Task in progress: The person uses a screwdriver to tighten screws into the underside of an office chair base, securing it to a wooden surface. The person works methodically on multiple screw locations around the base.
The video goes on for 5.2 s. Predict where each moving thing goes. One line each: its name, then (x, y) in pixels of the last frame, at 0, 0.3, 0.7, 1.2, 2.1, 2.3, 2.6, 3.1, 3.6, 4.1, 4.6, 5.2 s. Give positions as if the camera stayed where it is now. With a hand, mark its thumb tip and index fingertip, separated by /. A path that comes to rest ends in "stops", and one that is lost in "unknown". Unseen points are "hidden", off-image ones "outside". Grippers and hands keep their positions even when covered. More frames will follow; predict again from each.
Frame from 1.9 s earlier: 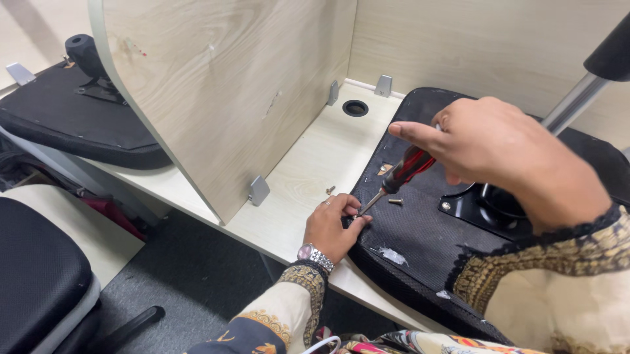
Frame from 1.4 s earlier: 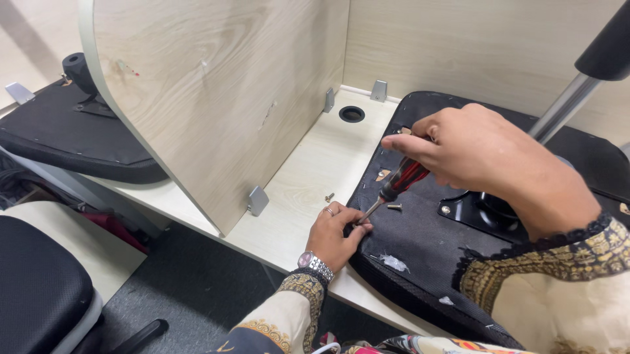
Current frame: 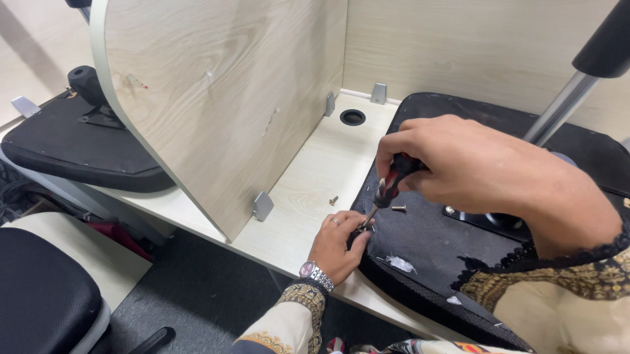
red and black screwdriver: (390, 184) (389, 189) (389, 182) (387, 190) (397, 182) (387, 185) (395, 176) (401, 184) (408, 193) (404, 198) (415, 208) (418, 213)
right hand: (398, 186)/(388, 177) (380, 170)/(425, 172) (387, 150)/(427, 167) (379, 179)/(422, 175) (411, 180)/(390, 165) (378, 167)/(421, 168) (388, 183)/(380, 159) (389, 178)/(399, 149) (401, 189)/(397, 148) (394, 195)/(422, 165) (416, 214)/(434, 184) (418, 219)/(422, 192)

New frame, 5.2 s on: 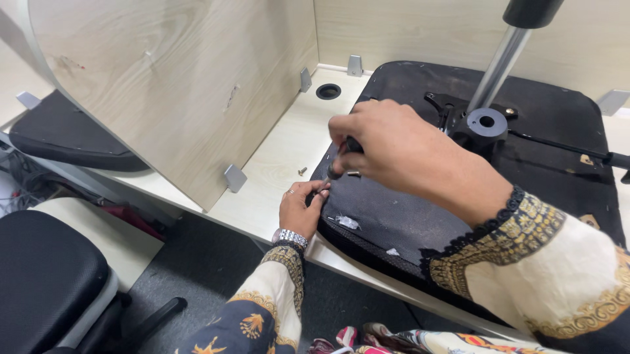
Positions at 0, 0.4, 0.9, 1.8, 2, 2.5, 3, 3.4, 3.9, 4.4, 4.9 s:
red and black screwdriver: (338, 165) (338, 160) (333, 162) (333, 156) (325, 157) (326, 155) (337, 166) (329, 160) (323, 156) stops
left hand: (325, 193)/(326, 187) (327, 194)/(328, 190) (324, 194)/(323, 190) (321, 195)/(319, 191) (318, 194)/(320, 183) (319, 193)/(317, 190) (321, 194)/(317, 192) (319, 195)/(314, 177) (323, 195)/(315, 193) stops
right hand: (335, 170)/(341, 146) (335, 165)/(344, 131) (317, 144)/(355, 137) (315, 170)/(329, 128) (324, 148)/(347, 137) (324, 163)/(318, 134) (317, 154)/(346, 130) (314, 139)/(365, 153) (311, 133)/(346, 138) (322, 152)/(323, 132) (342, 148)/(329, 130)

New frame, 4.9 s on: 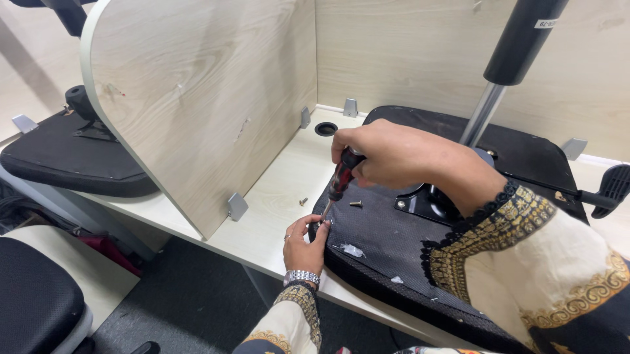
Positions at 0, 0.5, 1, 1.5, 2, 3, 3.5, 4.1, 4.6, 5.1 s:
right hand: (360, 177)/(347, 162) (327, 165)/(366, 177) (342, 169)/(336, 157) (326, 154)/(365, 164) (331, 163)/(344, 156) (344, 164)/(333, 147) (347, 157)/(344, 149) (308, 159)/(356, 165) (327, 173)/(333, 148) (352, 160)/(333, 146)

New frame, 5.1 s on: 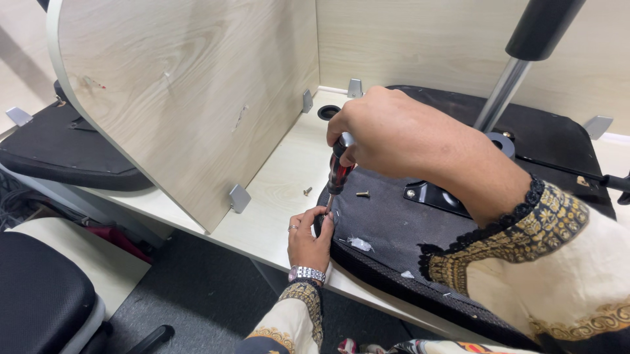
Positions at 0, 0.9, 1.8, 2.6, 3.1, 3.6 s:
right hand: (359, 154)/(337, 138) (332, 154)/(346, 160) (348, 155)/(337, 141) (323, 148)/(360, 157) (336, 171)/(331, 147) (325, 144)/(378, 157)

